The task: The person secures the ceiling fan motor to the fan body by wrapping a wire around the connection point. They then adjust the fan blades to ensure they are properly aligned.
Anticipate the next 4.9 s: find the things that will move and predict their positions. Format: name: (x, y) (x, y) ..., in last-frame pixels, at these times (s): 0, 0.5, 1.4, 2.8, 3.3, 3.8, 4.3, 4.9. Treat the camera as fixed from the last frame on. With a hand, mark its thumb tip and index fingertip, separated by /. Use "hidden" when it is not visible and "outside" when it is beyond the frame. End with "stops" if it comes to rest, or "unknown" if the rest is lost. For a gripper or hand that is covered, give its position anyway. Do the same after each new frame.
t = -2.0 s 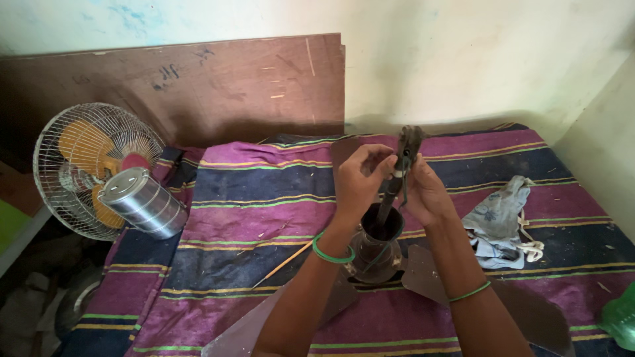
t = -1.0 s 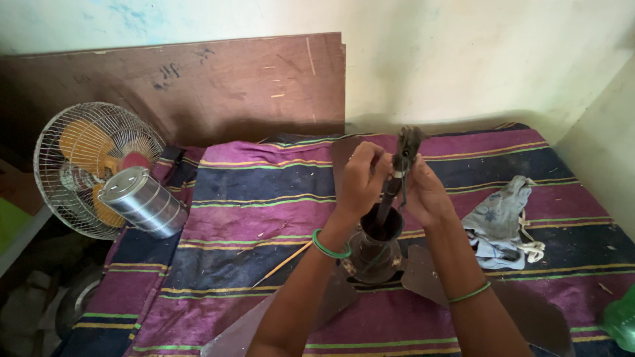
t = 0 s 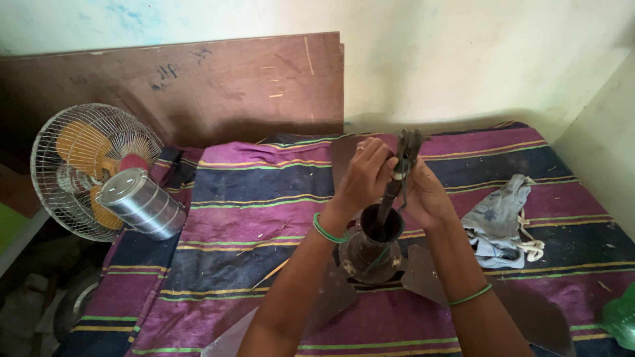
left hand: (395, 157)/(388, 158) (396, 162)/(387, 159) (391, 156)/(388, 144) (405, 137)/(398, 124) (406, 137)/(400, 116) (408, 137)/(404, 118) (392, 127)/(409, 130) (389, 129)/(410, 131)
right hand: (420, 159)/(401, 157) (421, 158)/(400, 153) (415, 155)/(416, 145) (423, 129)/(421, 122) (420, 129)/(418, 123) (421, 120)/(417, 129) stops

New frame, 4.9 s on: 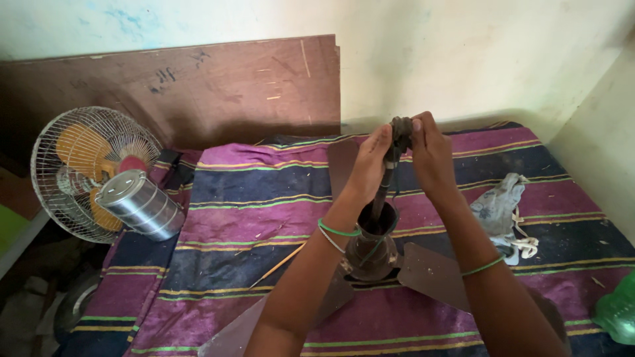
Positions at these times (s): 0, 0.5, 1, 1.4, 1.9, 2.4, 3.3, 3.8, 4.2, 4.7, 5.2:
left hand: (383, 129)/(405, 131) (383, 139)/(403, 142) (381, 151)/(377, 142) (385, 152)/(378, 145) (379, 151)/(379, 142) (382, 153)/(378, 146) (384, 152)/(378, 143) (383, 155)/(379, 148) (384, 154)/(377, 145) (383, 156)/(376, 145) (381, 184)/(380, 168)
right hand: (415, 118)/(411, 127) (412, 119)/(407, 134) (401, 154)/(397, 148) (399, 154)/(396, 143) (398, 154)/(396, 143) (400, 152)/(392, 148) (399, 152)/(390, 147) (400, 154)/(390, 150) (400, 153)/(389, 152) (401, 154)/(390, 151) (402, 185)/(390, 176)

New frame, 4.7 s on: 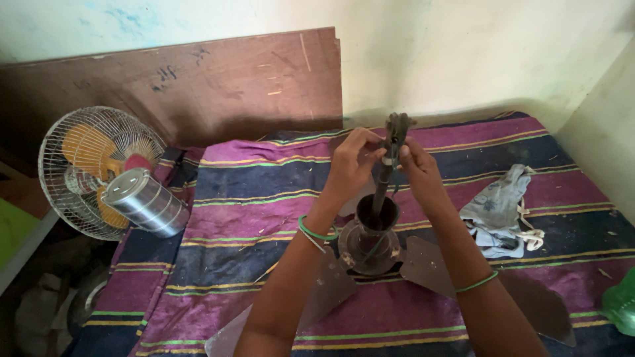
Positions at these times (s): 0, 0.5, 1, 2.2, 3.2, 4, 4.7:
left hand: (383, 150)/(376, 140) (382, 178)/(381, 163) (383, 198)/(377, 176) (412, 138)/(410, 125) (391, 203)/(376, 190) (385, 231)/(368, 201) (381, 232)/(366, 206)
right hand: (402, 148)/(391, 145) (404, 179)/(392, 171) (402, 185)/(409, 177) (435, 140)/(441, 136) (388, 147)/(400, 136) (387, 208)/(408, 181) (377, 228)/(400, 193)

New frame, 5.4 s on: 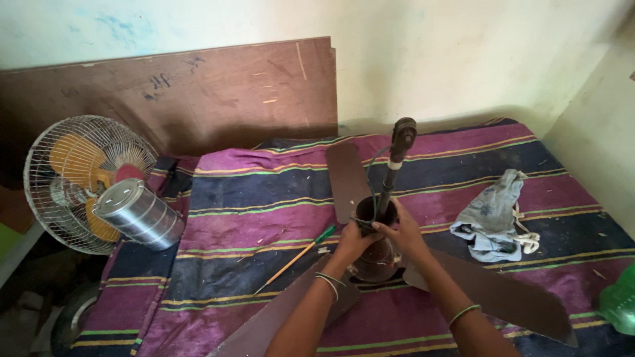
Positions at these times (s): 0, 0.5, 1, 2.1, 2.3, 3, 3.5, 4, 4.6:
brown ceiling fan with downrod: (375, 232) (377, 232) (378, 233) (388, 233) (390, 234) (382, 236) (378, 238) (370, 238) (372, 239)
left hand: (383, 233)/(367, 214) (381, 235)/(370, 214) (362, 246)/(354, 230) (346, 237)/(334, 225) (304, 235)/(311, 235) (389, 235)/(364, 200) (387, 232)/(367, 199) (334, 226)/(337, 219) (305, 292)/(294, 274)
right hand: (373, 224)/(392, 196) (385, 220)/(406, 193) (382, 183)/(399, 179) (408, 160)/(410, 156) (391, 164)/(410, 158) (402, 180)/(413, 154) (387, 166)/(403, 150) (396, 170)/(398, 156) (397, 167)/(408, 167)

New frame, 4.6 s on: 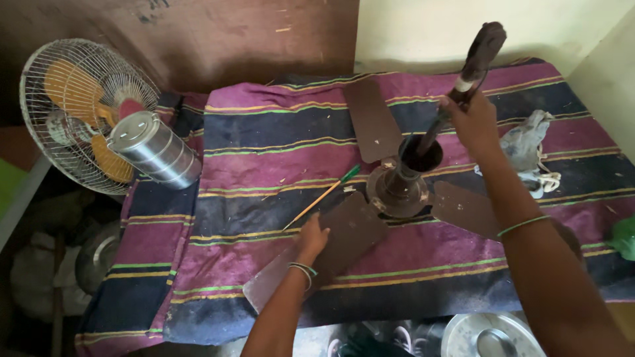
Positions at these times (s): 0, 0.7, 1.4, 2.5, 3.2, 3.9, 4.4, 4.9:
brown ceiling fan with downrod: (409, 173) (417, 159) (416, 165) (416, 168) (414, 166) (411, 169) (425, 165) (421, 167)
left hand: (328, 230)/(316, 214) (321, 212)/(307, 217) (366, 246)/(346, 214) (428, 135)/(421, 115) (417, 148)/(408, 128) (421, 172)/(388, 136) (427, 150)/(399, 124) (422, 153)/(409, 138)
right hand: (443, 97)/(452, 97) (446, 67)/(453, 68) (430, 103)/(440, 104) (437, 101)/(438, 91) (431, 148)/(430, 133) (438, 155)/(428, 151) (437, 114)/(443, 97) (435, 110)/(436, 99)

